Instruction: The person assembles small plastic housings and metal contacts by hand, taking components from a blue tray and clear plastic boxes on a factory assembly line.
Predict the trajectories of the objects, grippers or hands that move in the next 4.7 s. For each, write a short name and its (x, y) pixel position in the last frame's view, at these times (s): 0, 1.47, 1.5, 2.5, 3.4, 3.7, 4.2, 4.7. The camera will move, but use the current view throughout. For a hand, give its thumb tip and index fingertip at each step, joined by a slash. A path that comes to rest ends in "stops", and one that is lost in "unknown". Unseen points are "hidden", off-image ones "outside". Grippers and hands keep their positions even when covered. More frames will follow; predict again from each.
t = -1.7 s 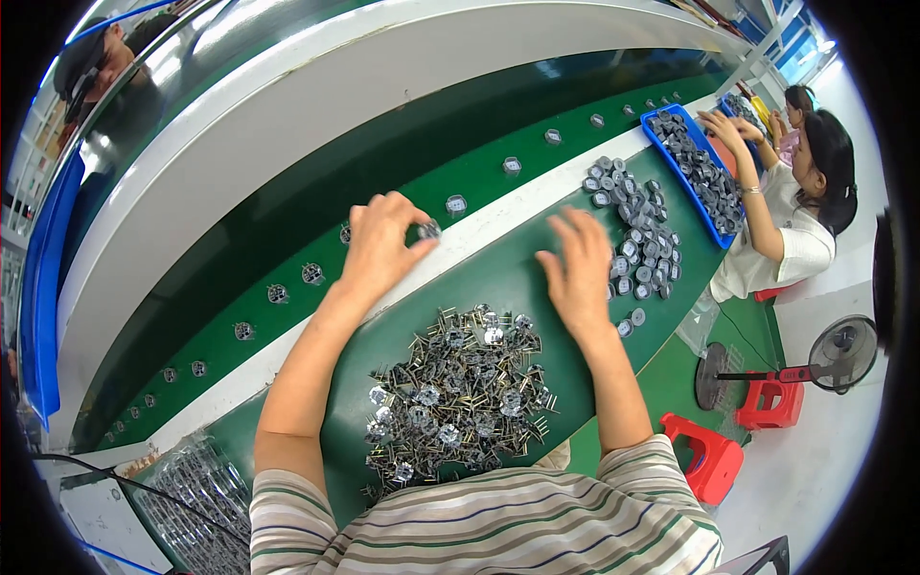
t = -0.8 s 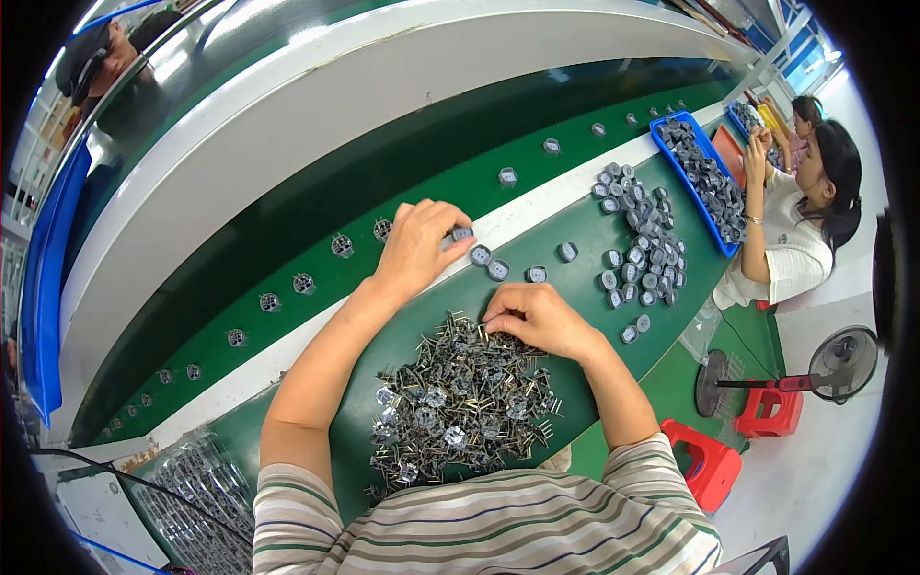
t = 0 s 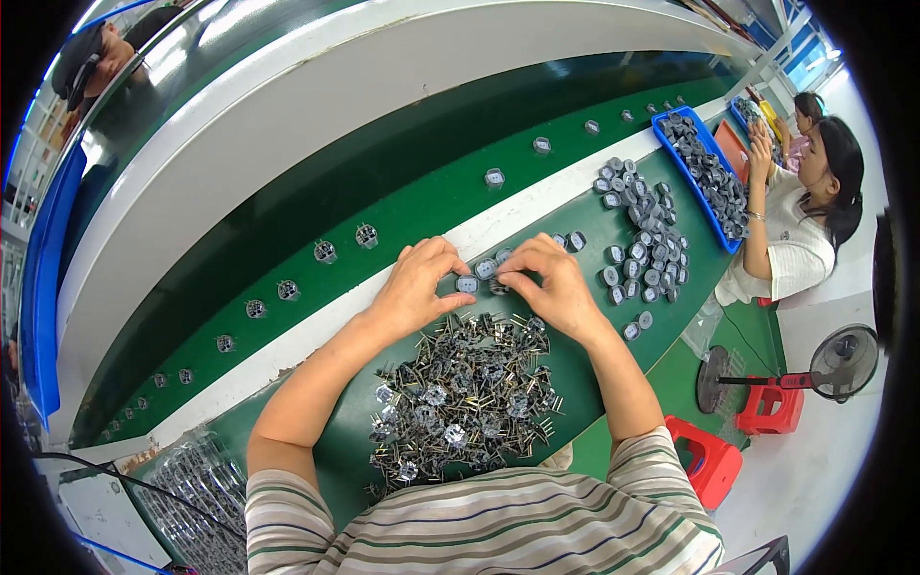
grey plastic housing: (466, 285) (338, 257) stops
grey plastic housing: (486, 269) (493, 267) (490, 269) (478, 279) (398, 240) (373, 229) stops
grey plastic housing: (503, 257) (472, 267) (469, 268) hidden (431, 304) stops
grey plastic housing: (493, 178) (493, 178) (493, 178) (493, 178) (433, 214) (469, 264) (468, 270) (469, 280)
pronged metal contact: hidden hidden hidden hidden (511, 268) (506, 277) (478, 268) (477, 279)
left hand: (468, 302)/(463, 274) (482, 289)/(488, 257) (481, 290)/(486, 259) (483, 296)/(481, 273) (438, 230)/(431, 206) (466, 277)/(468, 253) (473, 287)/(471, 262) (479, 296)/(477, 272)
right hand: (506, 285)/(507, 276) (522, 288)/(526, 282) (524, 287)/(527, 281) (493, 275)/(498, 269) (517, 283)/(522, 278) (511, 268)/(517, 263) (482, 262)/(487, 254) (490, 275)/(495, 270)

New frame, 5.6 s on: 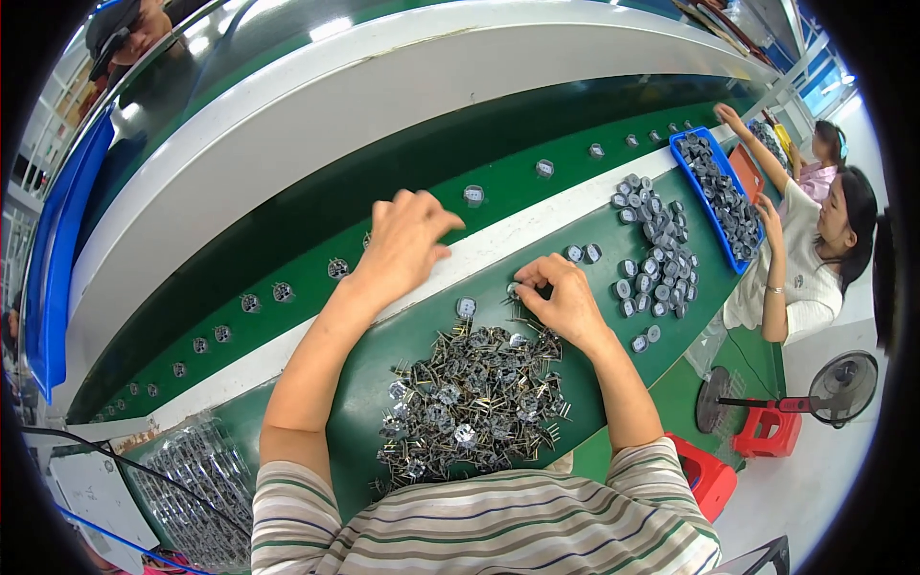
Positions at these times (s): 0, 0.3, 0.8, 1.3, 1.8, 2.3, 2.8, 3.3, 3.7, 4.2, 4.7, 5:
grey plastic housing: (466, 308) (481, 296) (497, 286) (495, 292) (496, 289) (494, 287) (482, 274) (384, 215) (303, 255) stops
grey plastic housing: (342, 294) (285, 298) stops
grey plastic housing: (473, 194) (473, 194) (473, 194) (473, 194) (473, 194) (473, 194) (473, 194) (473, 194) (456, 252) (486, 285) (476, 274) (411, 214)
pronged metal contact: (513, 289) (522, 287) (505, 288) (524, 285) (528, 291) (494, 289) hidden hidden hidden hidden hidden hidden
pronged metal contact: hidden hidden hidden hidden hidden hidden hidden (523, 273) (514, 284) (490, 285) hidden hidden
left hand: (433, 250)/(445, 226) (461, 309)/(489, 298) (483, 303)/(498, 280) (479, 300)/(499, 287) (497, 312)/(508, 283) (489, 306)/(484, 282) (476, 285)/(476, 262) (396, 230)/(391, 204) (452, 267)/(451, 246) (490, 306)/(488, 279) (477, 288)/(474, 265) (421, 228)/(411, 201)
right hand: (518, 294)/(518, 284) (534, 294)/(525, 280) (513, 300)/(516, 284) (534, 291)/(541, 284) (533, 292)/(533, 284) (499, 287)/(504, 280) (507, 298)/(512, 287) (525, 288)/(530, 283) (522, 279)/(527, 273) (497, 284)/(503, 276) (506, 287)/(505, 279) (500, 329)/(496, 324)

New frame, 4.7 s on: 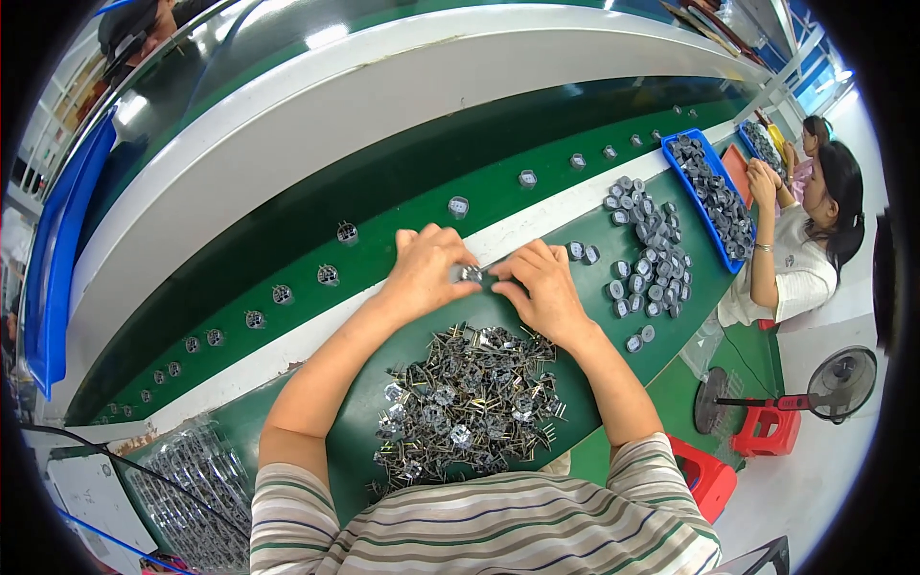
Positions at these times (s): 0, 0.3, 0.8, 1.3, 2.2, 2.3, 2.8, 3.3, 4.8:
grey plastic housing: (469, 273) (406, 216) (317, 271) stops
grey plastic housing: (457, 207) (457, 207) (475, 232) (485, 277) (477, 277) (476, 278) (418, 223) hidden hidden
grey plastic housing: (528, 178) (528, 178) (528, 178) (528, 178) (528, 178) (528, 178) (528, 178) (477, 202) (425, 215)
left hand: (471, 290)/(468, 268) (416, 232)/(407, 205) (471, 246)/(469, 227) (487, 295)/(488, 270) (485, 299)/(481, 270) (485, 300)/(481, 271) (427, 240)/(416, 223) (470, 231)/(468, 203) (427, 231)/(423, 218)
right hand: (500, 289)/(499, 281) (495, 331)/(491, 325) (528, 303)/(529, 303) (506, 288)/(514, 288) (491, 277)/(494, 269) (491, 277)/(494, 269) (562, 294)/(566, 269) (512, 311)/(512, 299) (565, 280)/(570, 273)

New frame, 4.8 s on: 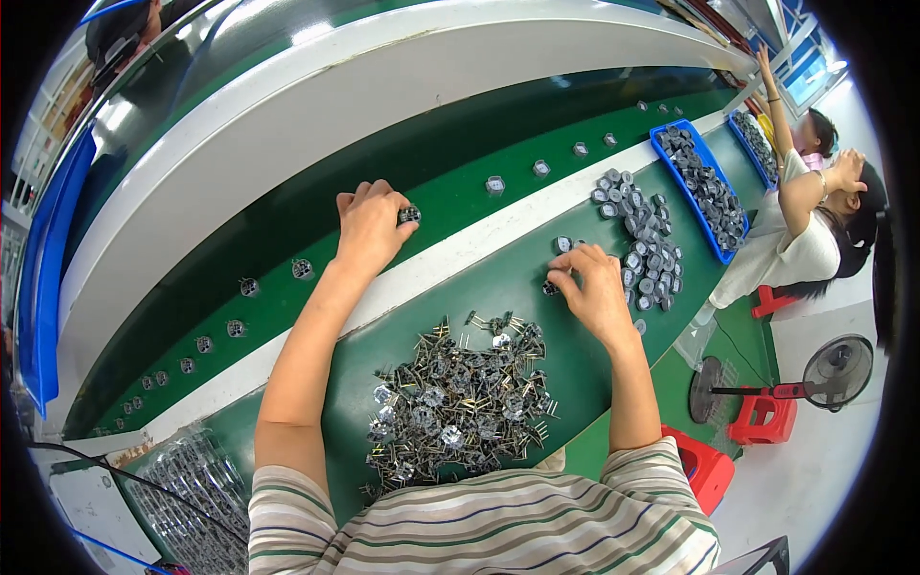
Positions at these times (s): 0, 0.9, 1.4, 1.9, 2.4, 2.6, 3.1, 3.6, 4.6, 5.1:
grey plastic housing: (410, 216) (388, 228) stops
grey plastic housing: (494, 185) (479, 192) (496, 290) (462, 264) (406, 213) stops
grey plastic housing: (562, 244) (562, 244) (562, 244) (560, 246) (460, 290) (451, 293) (472, 287) (478, 292) (410, 213) (398, 220)
grey plastic housing: (578, 246) (578, 246) (578, 246) (520, 261) (460, 277) (435, 284) (451, 287) (446, 292) (437, 302) (447, 286)
pronged metal contact: (549, 286) (531, 294) (495, 290) hidden hidden hidden hidden hidden hidden hidden
pronged metal contact: hidden hidden hidden hidden hidden (497, 326) (520, 294) (480, 292) hidden hidden
left hand: (413, 230)/(410, 217) (481, 205)/(475, 190) (484, 304)/(484, 280) (460, 280)/(460, 262) (455, 277)/(455, 238) (452, 311)/(461, 276) (472, 302)/(472, 277) (481, 308)/(478, 285) (415, 225)/(406, 209) (449, 306)/(457, 280)
right hand: (554, 276)/(560, 269) (533, 296)/(539, 284) (500, 288)/(506, 281) (556, 260)/(552, 235) (509, 298)/(504, 279) (514, 323)/(508, 315) (525, 294)/(522, 283) (488, 290)/(493, 280) (503, 332)/(501, 320) (517, 303)/(520, 291)

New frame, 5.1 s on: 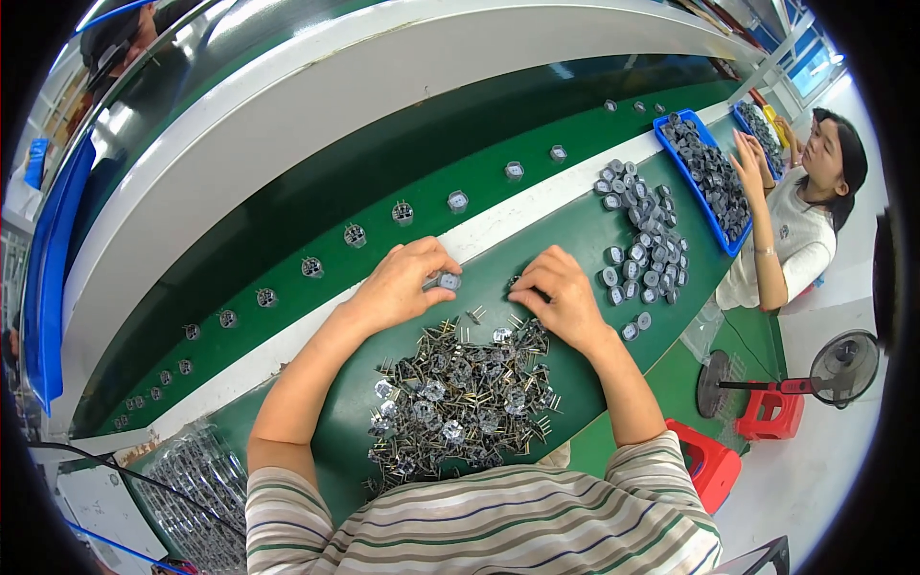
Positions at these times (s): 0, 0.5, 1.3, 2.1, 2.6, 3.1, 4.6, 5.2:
grey plastic housing: (448, 280) (468, 276) (459, 280) (354, 299) (248, 319) stops
grey plastic housing: (457, 201) (457, 201) (457, 201) (457, 201) (456, 274) (453, 284) (375, 228) (362, 234)
pronged metal contact: (515, 283) (510, 283) (468, 279) hidden hidden hidden hidden hidden
pronged metal contact: hidden hidden hidden (504, 278) (498, 283) (466, 283) hidden hidden
left hand: (451, 300)/(459, 274) (473, 304)/(473, 271) (474, 297)/(465, 271) (391, 250)/(378, 225) (465, 286)/(462, 258) (469, 299)/(457, 272) (382, 239)/(364, 216) (371, 248)/(361, 239)
right hand: (519, 296)/(522, 284) (516, 281)/(522, 276) (476, 278)/(484, 268) (508, 280)/(517, 282) (505, 284)/(514, 276) (473, 278)/(476, 272) (526, 291)/(527, 288) (511, 288)/(514, 276)

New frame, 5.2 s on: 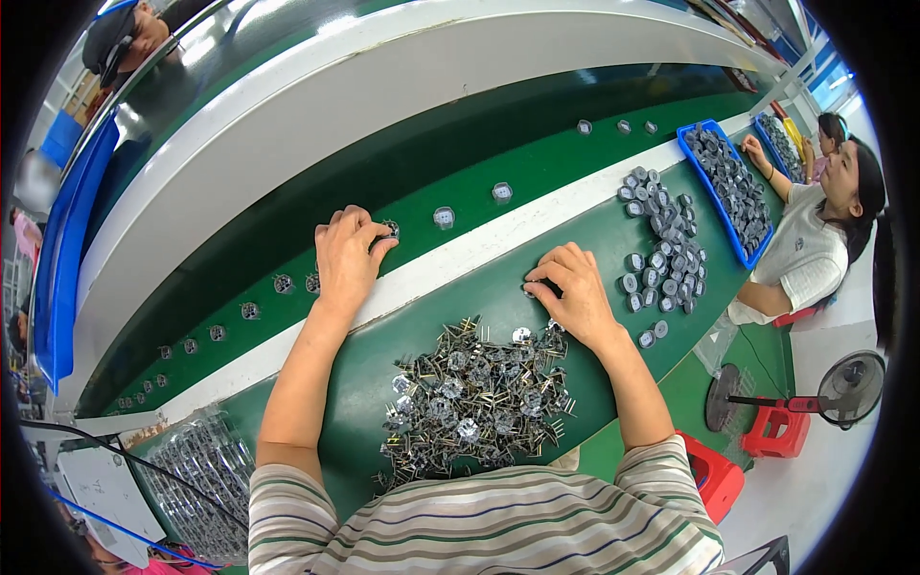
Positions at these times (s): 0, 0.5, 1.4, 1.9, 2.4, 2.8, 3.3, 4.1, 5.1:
grey plastic housing: (390, 229) (370, 240) (324, 268) stops
grey plastic housing: (443, 217) (438, 222) (480, 289) (409, 226) (396, 233) (381, 243) stops
grey plastic housing: (502, 193) (502, 193) (502, 193) (502, 193) (456, 214) (484, 289) (473, 283) hidden (379, 236)
pronged metal contact: (529, 289) (529, 290) (486, 288) hidden hidden hidden hidden hidden hidden
bunch of grey plastic housings: (645, 282) (645, 282) (645, 282) (645, 282) (645, 282) (645, 282) (645, 282) (594, 249) (563, 251)
left hand: (393, 244)/(384, 234) (440, 238)/(433, 217) (481, 304)/(480, 281) (418, 233)/(407, 214) (464, 224)/(458, 206) (485, 305)/(487, 266) (476, 295)/(475, 265) (438, 259)/(449, 239) (527, 227)/(545, 214)
right hand: (531, 290)/(535, 278) (534, 286)/(541, 282) (497, 289)/(500, 282) (507, 307)/(513, 301) (509, 291)/(514, 285) (500, 283)/(506, 277) (512, 284)/(515, 263) (570, 282)/(577, 247) (495, 312)/(498, 304)

